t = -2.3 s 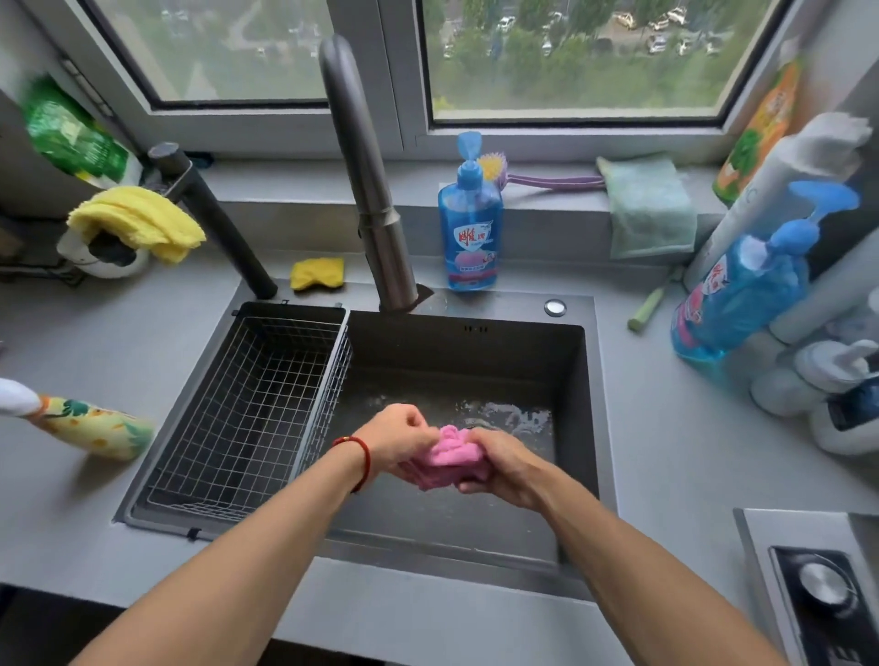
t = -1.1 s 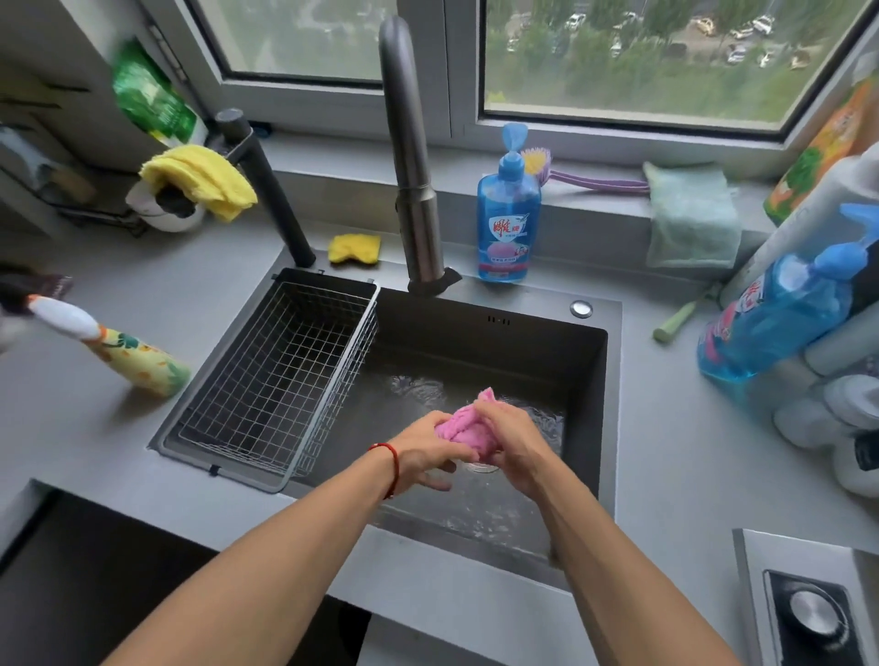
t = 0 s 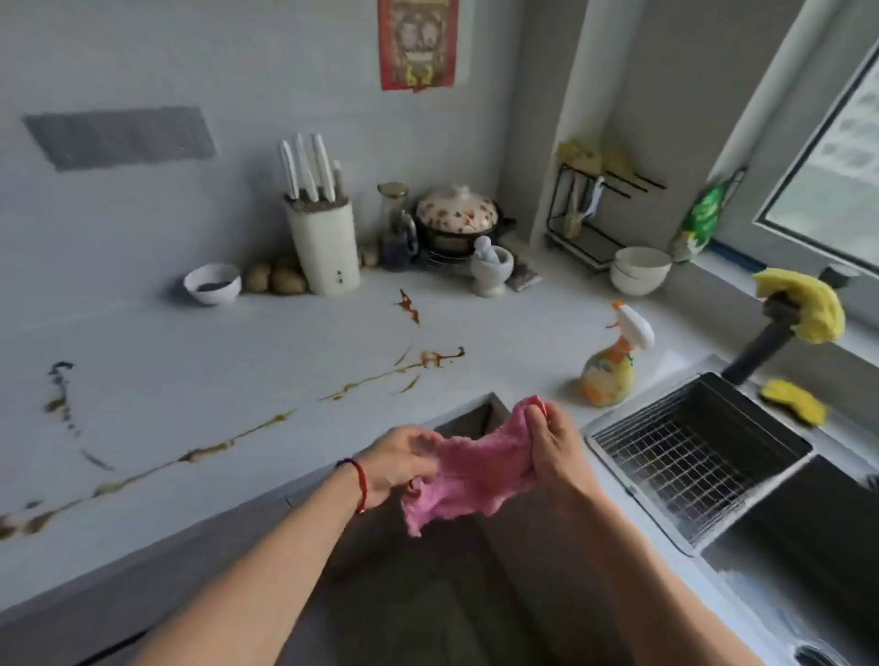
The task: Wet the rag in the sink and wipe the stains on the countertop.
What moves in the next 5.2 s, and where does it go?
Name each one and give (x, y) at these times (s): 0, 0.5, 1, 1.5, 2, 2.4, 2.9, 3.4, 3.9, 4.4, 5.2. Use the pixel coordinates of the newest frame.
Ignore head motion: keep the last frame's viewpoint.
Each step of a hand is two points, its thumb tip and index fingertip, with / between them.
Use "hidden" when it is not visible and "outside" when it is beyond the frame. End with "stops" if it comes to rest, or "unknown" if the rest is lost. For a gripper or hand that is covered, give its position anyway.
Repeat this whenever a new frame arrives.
pink rag: (474, 471) (404, 408) (428, 345) (433, 349) (433, 321) (390, 326) (387, 326) (336, 338) (321, 345) (281, 344) (417, 364)
left hand: (439, 483)/(448, 454) (347, 401)/(347, 398) (396, 337)/(402, 336) (398, 337)/(407, 331) (362, 332)/(371, 323) (335, 349)/(343, 331) (314, 344)/(313, 335) (237, 359)/(233, 345) (204, 371)/(208, 359) (204, 373)/(211, 360) (231, 383)/(240, 369)
right hand: (533, 407)/(520, 418) (458, 342)/(459, 348) (411, 353)/(433, 343) (451, 341)/(449, 335) (408, 313)/(430, 304) (379, 343)/(371, 324) (379, 331)/(370, 322) (318, 351)/(318, 336) (299, 345)/(304, 340) (285, 330)/(280, 340) (393, 369)/(407, 350)

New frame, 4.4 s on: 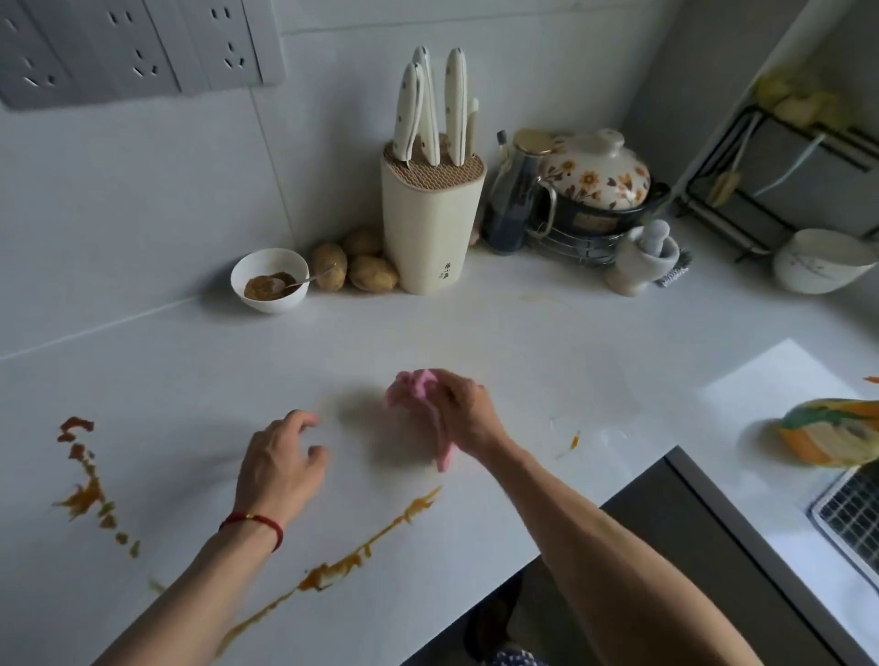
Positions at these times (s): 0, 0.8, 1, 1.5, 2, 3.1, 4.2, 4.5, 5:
pink rag: (422, 405) (587, 414) (534, 470) (460, 442) (406, 444) (316, 372) (223, 378) (340, 362) (282, 411)
left hand: (313, 450)/(316, 426) (356, 466)/(364, 442) (352, 482)/(356, 459) (341, 500)/(333, 463) (313, 503)/(308, 470) (308, 484)/(281, 421) (238, 469)/(202, 443) (229, 469)/(201, 451) (114, 490)/(114, 474)
right hand: (426, 384)/(418, 399) (558, 423)/(563, 388) (498, 494)/(496, 448) (426, 462)/(418, 424) (371, 488)/(358, 440) (290, 403)/(280, 362) (194, 415)/(174, 379) (304, 383)/(315, 342) (230, 442)/(249, 388)

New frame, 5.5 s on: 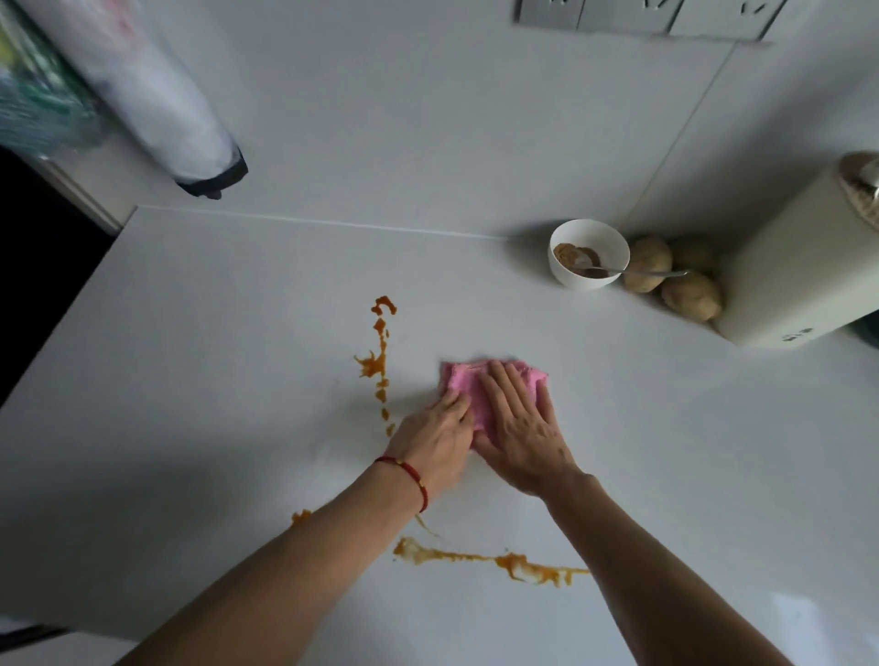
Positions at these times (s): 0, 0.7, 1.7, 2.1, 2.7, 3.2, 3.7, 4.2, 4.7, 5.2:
pink rag: (492, 393) (472, 313) (476, 357) (453, 401) (447, 427) (395, 469) (440, 527) (519, 503) (587, 520) (649, 545)
left hand: (463, 435)/(475, 399) (347, 398)/(356, 352) (261, 421)/(275, 384) (263, 436)/(283, 402) (254, 468)/(277, 444) (234, 485)/(259, 462) (243, 522)/(271, 493) (301, 562)/(312, 517) (417, 578)/(428, 535) (508, 592)/(516, 543)
right hand: (467, 425)/(486, 370) (444, 303)/(440, 290) (443, 355)/(453, 322) (414, 410)/(427, 373) (412, 421)/(408, 389) (378, 507)/(351, 469) (401, 547)/(388, 532) (469, 516)/(480, 458) (542, 549)/(537, 484) (604, 581)/(598, 509)

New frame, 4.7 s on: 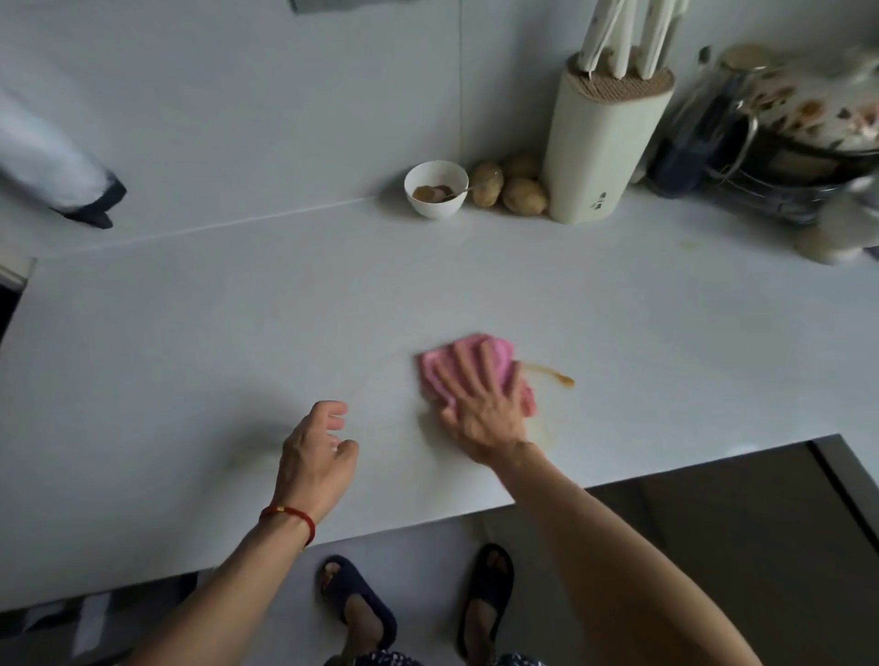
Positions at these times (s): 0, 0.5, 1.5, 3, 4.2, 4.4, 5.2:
pink rag: (475, 375) (523, 376) (579, 413) (435, 339) (497, 339) (625, 307) (706, 405)
left hand: (343, 443)/(345, 412) (413, 429)/(414, 397) (404, 445)/(413, 411) (181, 461)/(170, 415) (393, 404)/(396, 366) (393, 415)/(398, 376) (625, 399)/(615, 378)
right hand: (444, 404)/(435, 365) (494, 410)/(484, 367) (539, 441)/(546, 389) (401, 358)/(418, 323) (491, 369)/(475, 348) (609, 325)/(598, 300) (759, 389)/(739, 365)

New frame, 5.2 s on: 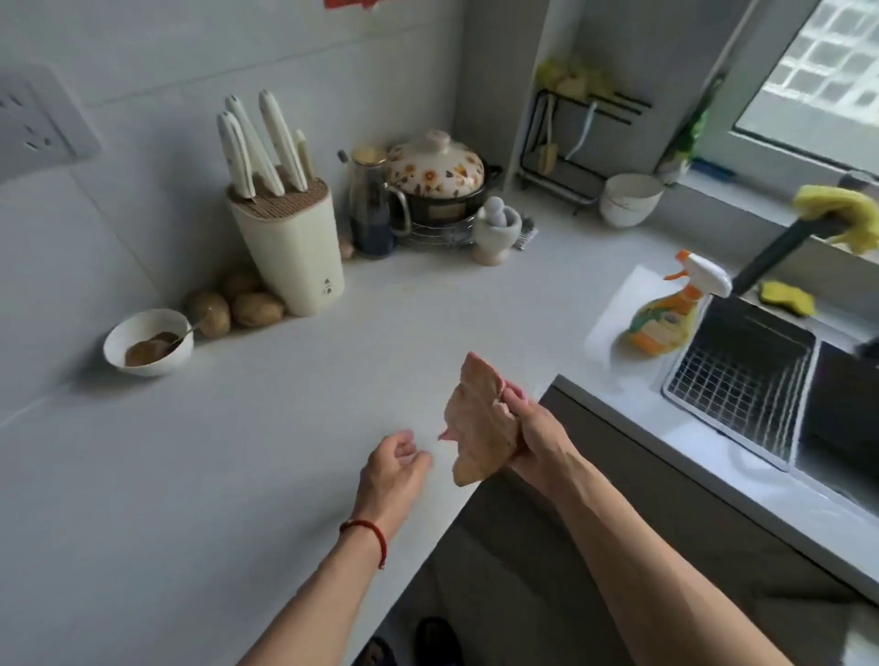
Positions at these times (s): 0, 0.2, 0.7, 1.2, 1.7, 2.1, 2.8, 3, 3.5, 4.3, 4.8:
pink rag: (479, 419) (536, 454) (813, 565) outside outside outside outside outside outside outside outside
left hand: (428, 450)/(414, 434) (505, 444)/(512, 456) (792, 515)/(786, 518) outside outside outside outside outside outside outside outside
right hand: (500, 389)/(482, 378) (568, 430)/(548, 415) (863, 570)/(848, 552) outside outside outside outside outside outside outside/(872, 498) outside

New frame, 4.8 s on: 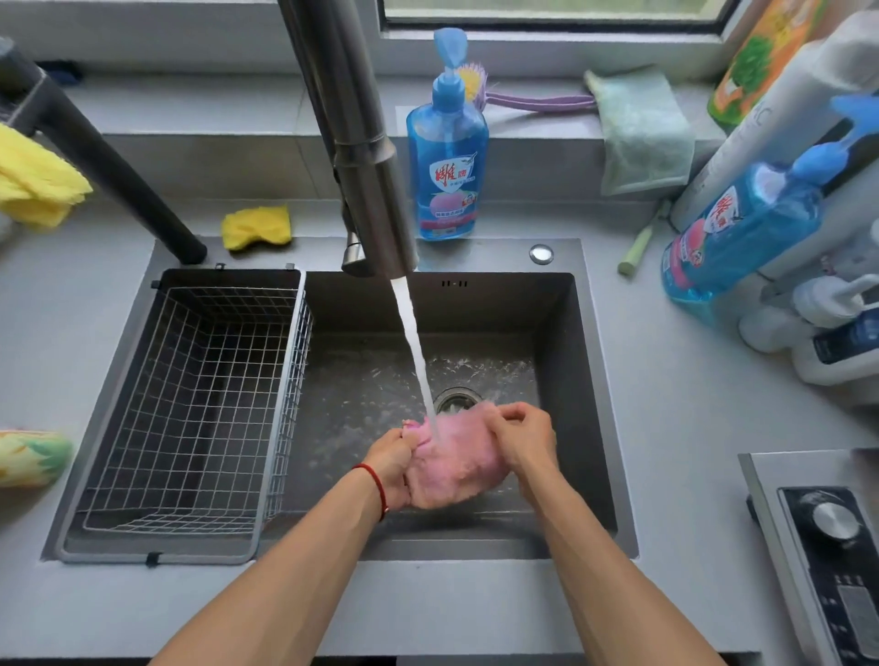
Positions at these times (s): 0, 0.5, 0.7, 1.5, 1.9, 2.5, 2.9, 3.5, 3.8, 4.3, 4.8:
pink rag: (453, 456) (480, 426) (477, 400) (428, 434) (444, 431) (449, 439) (448, 424) (453, 413) (443, 433) (447, 427) (437, 439)
left hand: (431, 432)/(436, 438) (440, 424)/(459, 420) (439, 383)/(458, 381) (433, 425)/(435, 407) (424, 423)/(416, 415) (418, 408)/(424, 414) (443, 392)/(445, 407) (436, 390)/(446, 410) (423, 412)/(432, 415) (422, 403)/(433, 419) (439, 427)/(440, 437)
right hand: (491, 410)/(488, 417) (511, 389)/(510, 387) (513, 366)/(511, 361) (434, 408)/(442, 414) (451, 405)/(446, 402) (455, 419)/(444, 425) (455, 377)/(449, 406) (470, 377)/(453, 403) (450, 404)/(434, 416) (448, 390)/(443, 414) (422, 436)/(429, 431)

